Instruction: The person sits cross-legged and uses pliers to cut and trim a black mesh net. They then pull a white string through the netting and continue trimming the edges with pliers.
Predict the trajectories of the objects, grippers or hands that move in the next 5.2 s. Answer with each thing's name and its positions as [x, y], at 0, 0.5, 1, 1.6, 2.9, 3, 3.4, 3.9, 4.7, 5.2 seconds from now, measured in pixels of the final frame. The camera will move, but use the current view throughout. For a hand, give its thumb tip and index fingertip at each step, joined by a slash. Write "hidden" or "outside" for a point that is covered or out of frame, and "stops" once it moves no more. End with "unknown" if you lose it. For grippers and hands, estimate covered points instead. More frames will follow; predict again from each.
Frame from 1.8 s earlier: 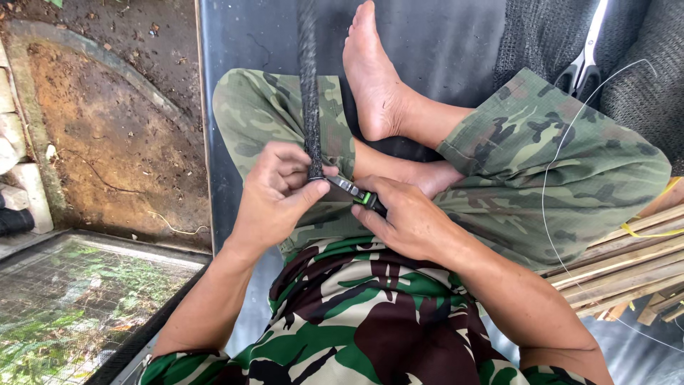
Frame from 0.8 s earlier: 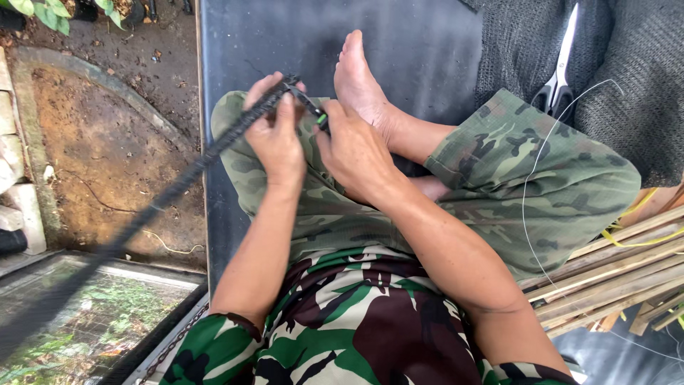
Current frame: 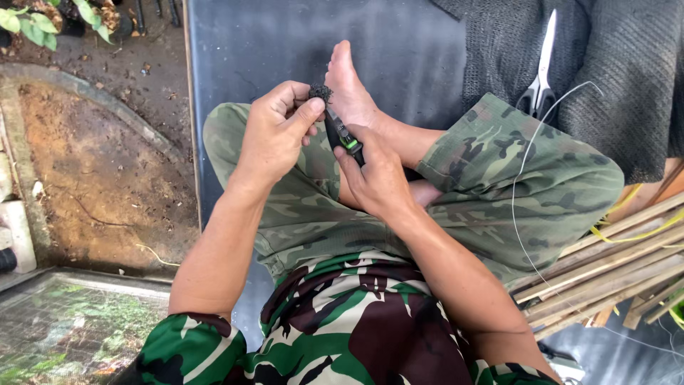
black mesh-wrapped stick: [318, 94] [325, 102] [283, 235] [291, 240] [294, 240] [294, 240] [295, 240] [294, 241] [334, 117] [335, 128]
green and black pliers: [349, 143] [354, 154] [365, 140] [366, 138] [367, 140] [367, 140] [367, 141] [368, 142] [363, 168] [365, 174]
left hand: [320, 102]/[324, 103] [327, 111]/[328, 107] [326, 106]/[331, 106] [333, 103]/[340, 103] [336, 106]/[345, 106] [337, 106]/[345, 107] [337, 108]/[345, 109] [336, 110]/[345, 110] [330, 127]/[334, 117] [332, 137]/[337, 129]
right hand: [338, 150]/[349, 126] [348, 162]/[353, 141] [356, 149]/[368, 115] [365, 144]/[372, 105] [365, 141]/[374, 107] [365, 142]/[373, 108] [368, 144]/[373, 109] [369, 145]/[373, 109] [351, 174]/[353, 168] [350, 191]/[366, 155]

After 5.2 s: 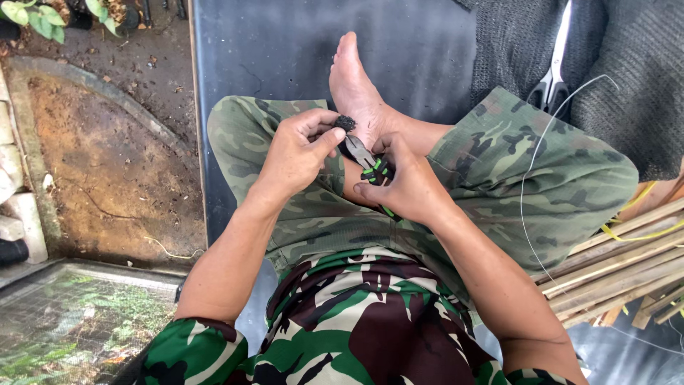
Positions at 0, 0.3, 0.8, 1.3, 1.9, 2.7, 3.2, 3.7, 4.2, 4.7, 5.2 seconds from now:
black mesh-wrapped stick: [344, 124] [344, 123] [341, 124] [347, 132] [358, 139] [355, 128] [360, 131] [295, 206] [301, 233] [308, 237] [310, 239]
green and black pliers: [374, 171] [372, 168] [371, 151] [379, 166] [386, 180] [374, 172] [383, 183] [390, 179] [397, 173] [391, 171] [408, 165]
left hand: [341, 133]/[347, 125] [343, 133]/[348, 125] [341, 133]/[346, 125] [343, 140]/[350, 133] [353, 144]/[360, 141] [352, 135]/[358, 126] [355, 139]/[360, 130] [352, 132]/[359, 130] [356, 125]/[366, 122] [361, 128]/[370, 127] [365, 131]/[371, 128]
right hand: [358, 188]/[376, 151] [370, 179]/[379, 152] [393, 175]/[388, 136] [386, 186]/[376, 152] [379, 202]/[385, 182] [381, 184]/[371, 162] [398, 172]/[378, 186] [391, 195]/[378, 182] [388, 187]/[405, 147] [385, 180]/[405, 145] [387, 176]/[410, 142]

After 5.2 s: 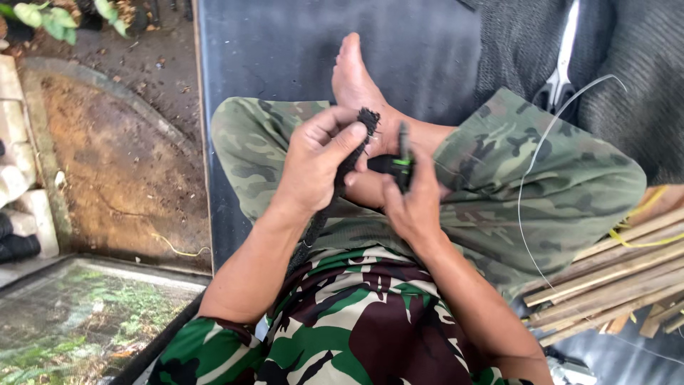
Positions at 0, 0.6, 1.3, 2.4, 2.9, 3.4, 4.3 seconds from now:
black mesh-wrapped stick: [307, 241] [311, 241] [371, 163] [309, 235] [307, 237] [309, 236] [370, 106]
green and black pliers: [403, 163] [388, 169] [381, 169] [392, 150] [393, 150] [391, 153] [413, 131]
left hand: [357, 130]/[364, 127] [358, 129]/[355, 130] [375, 140]/[369, 137] [367, 141]/[371, 114] [361, 133]/[370, 110] [363, 133]/[368, 107] [368, 131]/[372, 105]
right hand: [383, 174]/[404, 139] [375, 176]/[400, 143] [366, 179]/[385, 143] [385, 169]/[402, 135] [387, 165]/[403, 140] [385, 163]/[405, 135] [397, 147]/[418, 107]

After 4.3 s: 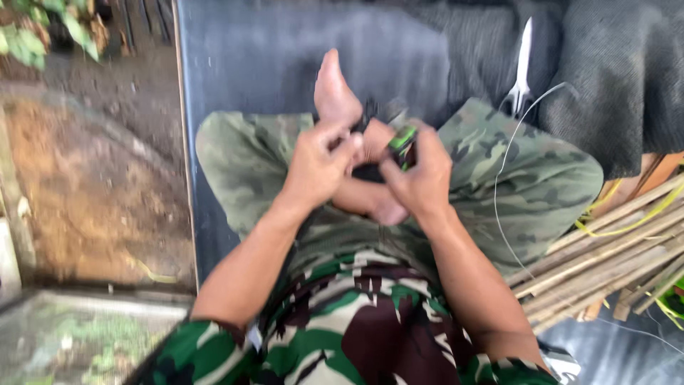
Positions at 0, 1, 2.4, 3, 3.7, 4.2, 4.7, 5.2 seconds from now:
black mesh-wrapped stick: [361, 123] [252, 145] [364, 74] [389, 110] [409, 141] [425, 148] [397, 171] [377, 171]
green and black pliers: [402, 143] hidden [431, 134] stops
left hand: [361, 145]/[363, 122] [405, 222]/[388, 213] [327, 140]/[338, 111] [332, 191]/[339, 167] [339, 219]/[349, 196] [490, 151]/[456, 113] [481, 87]/[456, 56] [445, 51]/[430, 11]
right hand: [387, 159]/[405, 123] [381, 120]/[383, 105] [459, 101]/[455, 92] [540, 58]/[549, 47] [531, 45]/[515, 50] [533, 48]/[527, 51] [506, 62]/[514, 79] [461, 85]/[487, 88]

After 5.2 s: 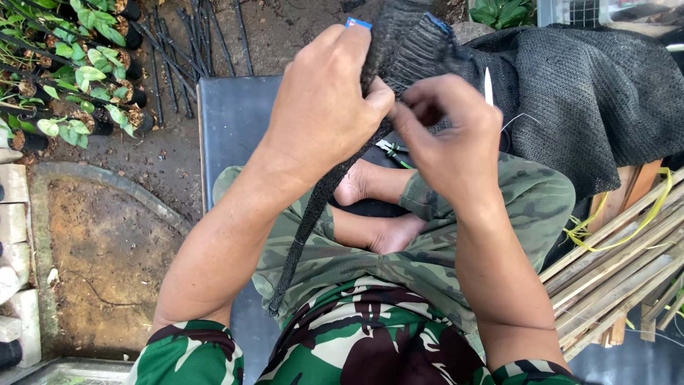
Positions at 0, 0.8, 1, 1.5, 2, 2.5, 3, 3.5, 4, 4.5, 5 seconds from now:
black mesh-wrapped stick: [340, 173] [344, 177] [357, 168] [365, 168] [358, 171] [355, 169] [329, 130] [318, 119] [307, 137] [321, 148] [345, 156]
left hand: [375, 81]/[358, 56] [400, 86]/[381, 48] [396, 99]/[379, 41] [391, 110]/[386, 94] [395, 110]/[387, 93] [401, 104]/[392, 87] outside unknown
right hand: [392, 103]/[410, 102] [370, 114]/[374, 109] [379, 117]/[387, 110] [382, 129]/[390, 102] [377, 124]/[398, 114] [378, 122]/[398, 100] [341, 165]/[337, 152] [346, 168]/[324, 185] [371, 211]/[354, 234] [341, 200]/[332, 179] [355, 186]/[363, 183]

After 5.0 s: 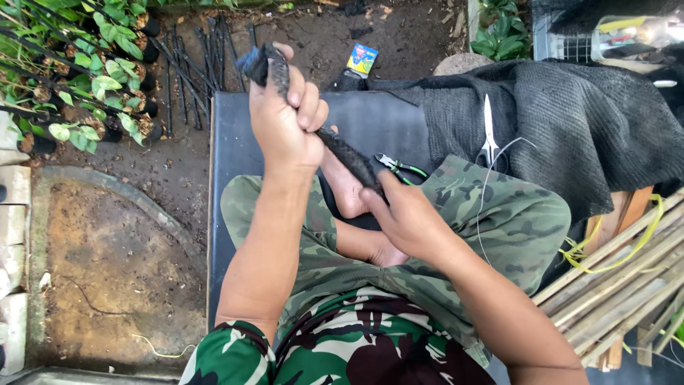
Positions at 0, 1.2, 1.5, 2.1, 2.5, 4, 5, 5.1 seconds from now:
black mesh-wrapped stick: [358, 166] [369, 175] [361, 183] [353, 190] [354, 195] [354, 192] [342, 189] [340, 184]
left hand: [270, 63]/[286, 51] [351, 147]/[365, 152] [331, 127]/[344, 142] [285, 115]/[313, 134] [266, 109]/[299, 126] [281, 132]/[310, 146] [270, 120]/[299, 144] [256, 119]/[292, 138]
right hand: [365, 195]/[372, 193] [364, 185]/[366, 161] [361, 191]/[369, 191] [367, 205]/[371, 214] [370, 210]/[372, 217] [357, 204]/[364, 216] [348, 199]/[351, 216] [345, 194]/[350, 209]

